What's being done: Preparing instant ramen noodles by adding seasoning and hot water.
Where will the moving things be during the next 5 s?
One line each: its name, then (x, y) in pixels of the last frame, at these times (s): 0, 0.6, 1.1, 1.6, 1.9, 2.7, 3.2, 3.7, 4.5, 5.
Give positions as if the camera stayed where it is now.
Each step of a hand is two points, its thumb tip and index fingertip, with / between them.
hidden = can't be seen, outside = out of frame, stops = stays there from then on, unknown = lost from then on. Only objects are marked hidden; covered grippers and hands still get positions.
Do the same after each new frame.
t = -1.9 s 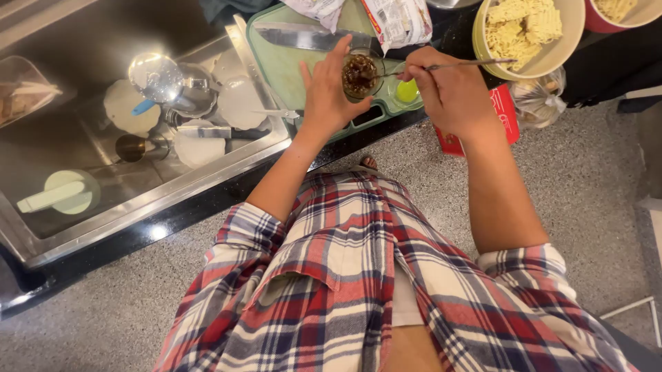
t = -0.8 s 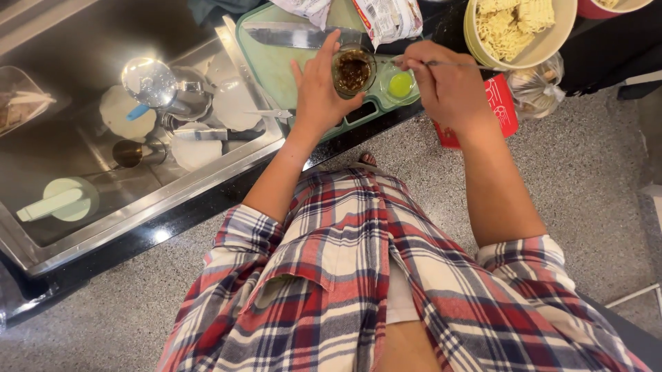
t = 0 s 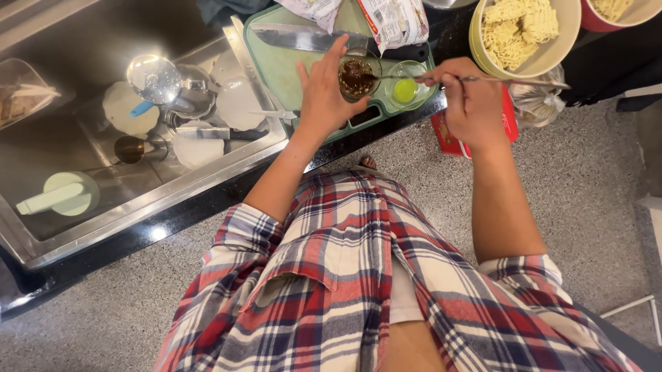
long metal bar spoon with fork end: (463, 80) (447, 88) (451, 84) (458, 83) (451, 96) (428, 86) (425, 20) outside outside outside
left hand: (366, 103)/(342, 37) (368, 103)/(346, 37) (368, 103)/(344, 36) (368, 102)/(344, 35) (368, 102)/(345, 35) (410, 104)/(407, 28) (429, 10)/outside outside outside outside
right hand: (449, 73)/(437, 74) (425, 79)/(414, 81) (431, 79)/(419, 79) (436, 75)/(427, 78) (428, 87)/(420, 90) (382, 74)/(386, 65) outside outside outside outside

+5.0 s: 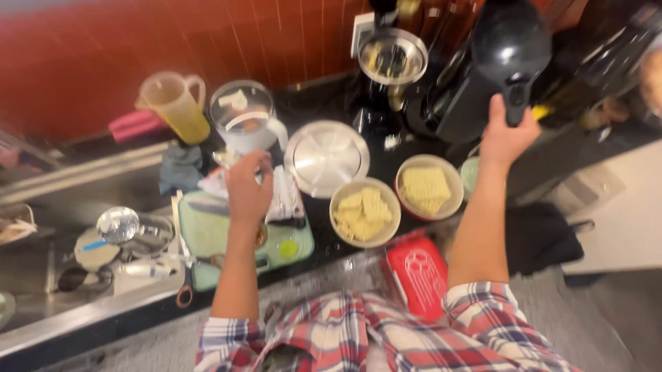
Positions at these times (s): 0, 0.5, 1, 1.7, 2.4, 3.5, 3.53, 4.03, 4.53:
long metal bar spoon with fork end: (260, 178) (214, 183) (219, 199) (222, 196) (224, 194) (266, 194) (268, 193) (272, 177) (275, 176)
black electric kettle: (494, 70) (433, 174) (371, 224) (321, 240) (313, 243) (396, 248) (396, 246) (388, 230) (386, 219)
left hand: (269, 170)/(268, 160) (229, 186)/(237, 171) (231, 194)/(235, 174) (235, 193)/(237, 174) (235, 193)/(237, 175) (265, 198)/(274, 188) (266, 197)/(276, 188) (266, 184)/(274, 178) (267, 183)/(273, 176)
right hand: (497, 96)/(501, 109) (511, 182)/(505, 205) (412, 238)/(421, 241) (353, 251)/(365, 249) (338, 249)/(350, 244) (427, 252)/(433, 267) (427, 250)/(433, 266) (394, 214)/(414, 203) (382, 199)/(404, 183)

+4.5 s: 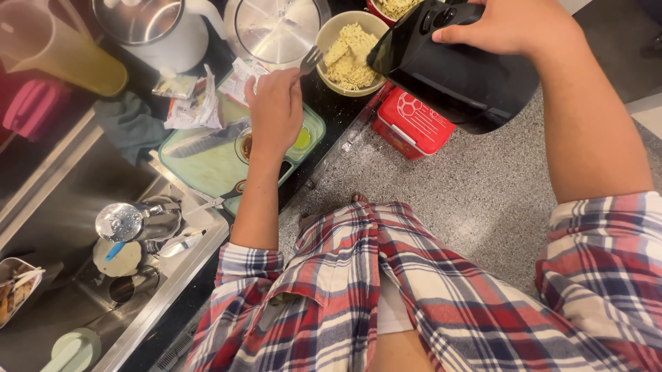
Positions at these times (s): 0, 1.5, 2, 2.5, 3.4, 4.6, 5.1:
long metal bar spoon with fork end: (300, 72) (300, 68) (301, 72) (300, 76) (307, 84) (323, 68) (323, 68)
black electric kettle: (457, 62) hidden hidden (451, 68) (433, 93) (185, 219) (65, 284)
left hand: (296, 85)/(297, 73) (295, 78)/(297, 68) (297, 80)/(299, 72) (301, 83)/(300, 78) (307, 90)/(307, 84) (136, 293)/(122, 237) (1, 349)/outside

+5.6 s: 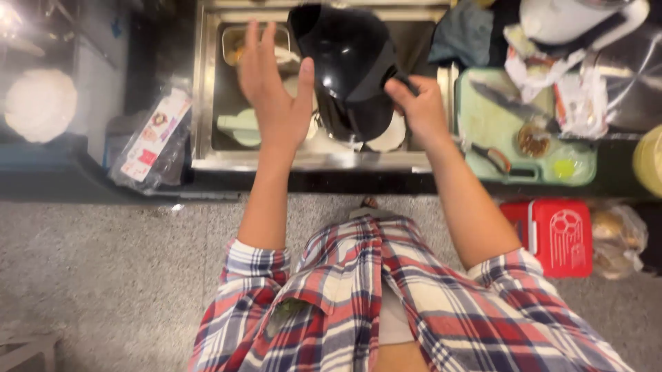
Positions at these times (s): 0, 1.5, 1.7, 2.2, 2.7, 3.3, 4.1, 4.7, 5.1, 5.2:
black electric kettle: (349, 72) (413, 4) (407, 7) (406, 6) (405, 6) (412, 0) outside stops
left hand: (309, 62)/(280, 27) outside outside outside outside outside outside/(349, 11) outside/(345, 17) outside/(352, 6) outside/(353, 1)
right hand: (386, 85)/(391, 100) (441, 14)/(436, 40) (439, 12)/(435, 38) (428, 19)/(427, 42) (429, 15)/(429, 40) (433, 11)/(432, 36) (433, 7)/(431, 32) stops

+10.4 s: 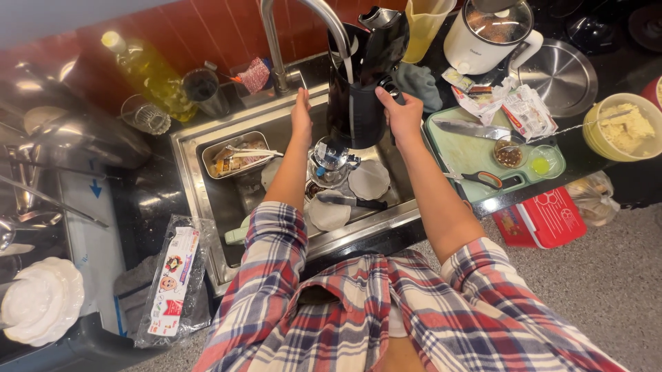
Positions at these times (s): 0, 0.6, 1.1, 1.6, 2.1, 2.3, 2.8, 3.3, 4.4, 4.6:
black electric kettle: (360, 88) (362, 88) (360, 90) (359, 95) (370, 108) (363, 130) (418, 168) (624, 192) outside outside
metal faucet lever: (300, 80) (299, 81) (299, 83) (296, 79) (288, 90) (288, 90) hidden hidden hidden hidden
left hand: (301, 90)/(306, 91) (296, 95)/(305, 91) (294, 97)/(296, 91) (296, 86)/(292, 75) (342, 119)/(305, 85) (370, 124)/(314, 82) (372, 137)/(344, 105) (533, 158)/(530, 158) outside outside
right hand: (380, 89)/(388, 108) (381, 88)/(390, 106) (380, 91)/(389, 109) (378, 98)/(387, 116) (382, 124)/(387, 135) (382, 143)/(389, 158) (456, 192)/(455, 208) outside outside outside

